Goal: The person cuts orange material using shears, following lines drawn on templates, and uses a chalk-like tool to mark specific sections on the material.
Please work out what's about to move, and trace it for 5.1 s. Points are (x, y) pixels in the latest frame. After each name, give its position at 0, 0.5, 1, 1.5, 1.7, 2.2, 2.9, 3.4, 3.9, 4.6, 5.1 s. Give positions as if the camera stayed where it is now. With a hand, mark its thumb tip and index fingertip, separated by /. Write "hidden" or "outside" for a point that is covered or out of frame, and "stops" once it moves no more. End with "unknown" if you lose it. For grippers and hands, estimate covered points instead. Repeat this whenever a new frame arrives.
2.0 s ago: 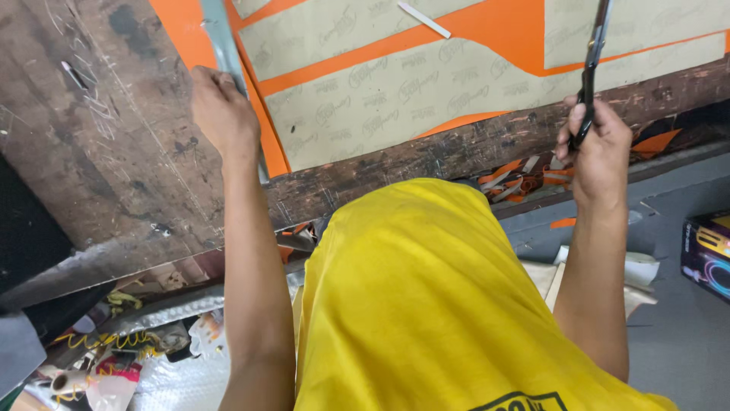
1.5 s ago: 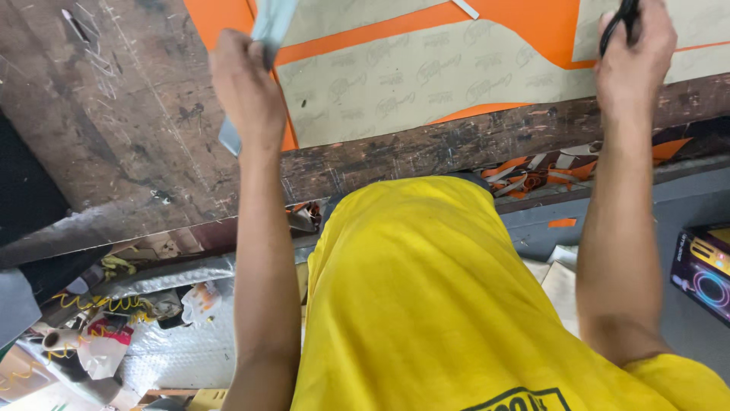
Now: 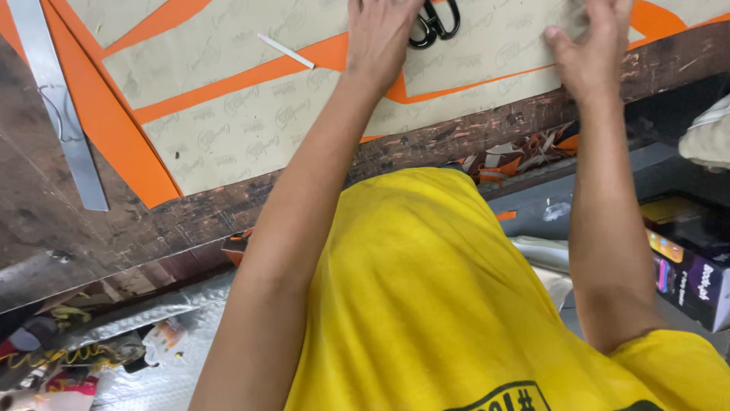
long beige template with narrow tail: (308, 114) (308, 114) (308, 114) (308, 114) (308, 114) (308, 114) (365, 79) (381, 82) (376, 86) (365, 81) (364, 86)
short pointed beige template: (502, 40) (502, 40) (502, 40) (526, 20) (540, 15) stops
right hand: (549, 36)/(573, 1) (560, 26)/outside (564, 48)/(595, 5) (587, 42)/(615, 10) (570, 62)/(598, 24) (571, 51)/(590, 27) (578, 53)/(590, 28) (516, 94)/(527, 69) (515, 99)/(528, 75) (527, 96)/(538, 74) (527, 98)/(536, 74)

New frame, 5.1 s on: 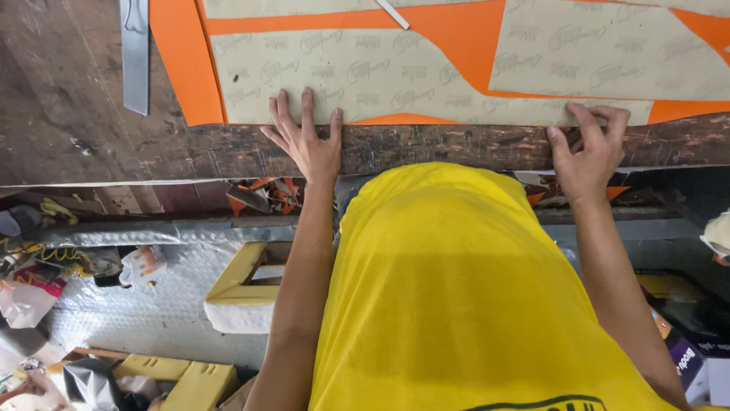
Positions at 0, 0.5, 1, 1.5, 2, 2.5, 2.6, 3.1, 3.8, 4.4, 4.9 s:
long beige template with narrow tail: (399, 78) (406, 79) (406, 81) (398, 77) (401, 73) (415, 61) (418, 54) (441, 47) (444, 33) stops
left hand: (336, 110)/(307, 87) (297, 125)/(260, 114) (304, 123)/(266, 111) (371, 102)/(355, 71) (427, 111)/(420, 71) (429, 101)/(421, 65) (431, 101)/(423, 64) (431, 98)/(426, 60) (481, 74)/(489, 34) (486, 70)/(494, 28) (470, 88)/(475, 47)
right hand: (554, 130)/(569, 107) (536, 121)/(544, 102) (486, 135)/(490, 110) (530, 121)/(541, 94) (526, 121)/(537, 97) (604, 115)/(626, 93) (622, 112)/(639, 93) (626, 107)/(645, 90) (657, 84)/(701, 60) (678, 71)/(717, 52) outside

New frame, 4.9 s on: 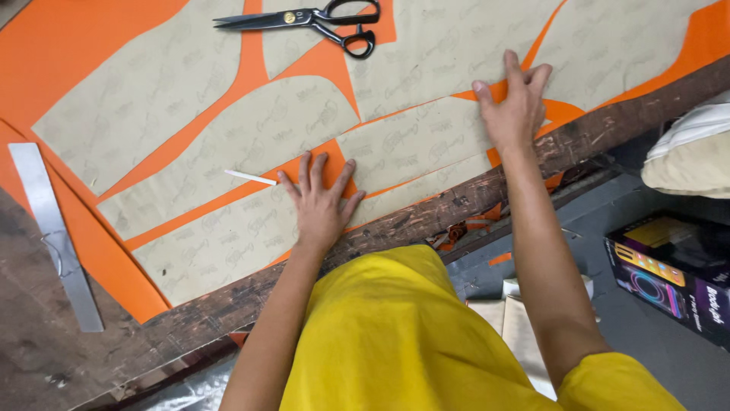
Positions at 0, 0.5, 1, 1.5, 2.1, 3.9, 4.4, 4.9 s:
black-handled shears: (308, 18) (308, 18) (308, 18) (308, 18) (308, 18) (308, 18) (359, 30) (414, 1)
metal ruler with wire handle: (57, 240) (57, 240) (57, 240) (57, 240) (57, 240) (57, 240) (57, 240) (150, 216)
left hand: (362, 194)/(352, 164) (359, 193)/(348, 164) (350, 199)/(345, 177) (338, 190)/(331, 173) (322, 188)/(314, 173) (264, 85)/(242, 66) (288, 152)/(271, 136) (159, 239)/(139, 230)
right hand: (478, 86)/(513, 51) (496, 94)/(516, 75) (490, 85)/(494, 81) (445, 101)/(447, 98) (428, 102)/(431, 98) outside (407, 47)/(400, 35) (355, 185)/(347, 177)

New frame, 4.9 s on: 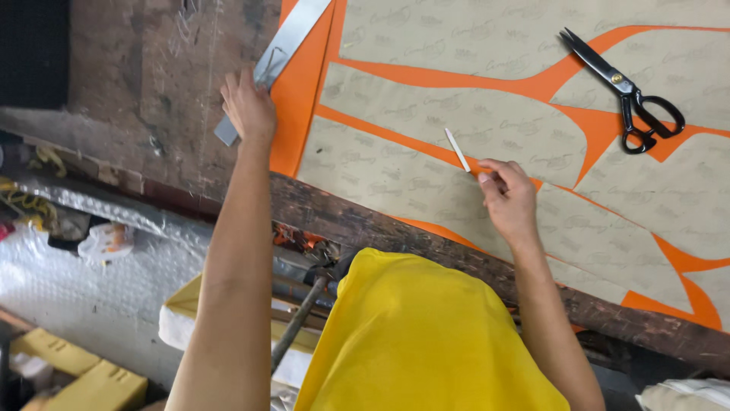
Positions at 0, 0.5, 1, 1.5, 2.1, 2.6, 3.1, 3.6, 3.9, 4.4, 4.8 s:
black-handled shears: (625, 88) (625, 88) (625, 88) (625, 88) (708, 27) (716, 32) (696, 52) hidden hidden hidden hidden
metal ruler with wire handle: (274, 63) (273, 17) outside outside outside outside outside (515, 10) (438, 30) stops
white chalk stick: (457, 150) (457, 150) (457, 150) (457, 150) (457, 150) (457, 150) (457, 150) (457, 150) (457, 150) (457, 150) (486, 141)
left hand: (263, 89)/(256, 67) (256, 56)/(256, 54) (402, 13)/outside (418, 1)/outside outside outside (443, 7)/outside (314, 21)/outside (321, 44)/(316, 17) (339, 105)/(325, 83) (338, 122)/(323, 95)
right hand: (483, 175)/(481, 163) (481, 193)/(483, 183) (492, 190)/(496, 178) (608, 75)/(644, 35) (695, 53)/(702, 42) (701, 58)/(720, 40) (517, 30)/outside (549, 11)/outside (528, 55)/(532, 41) (490, 176)/(508, 154) (495, 162)/(500, 154)

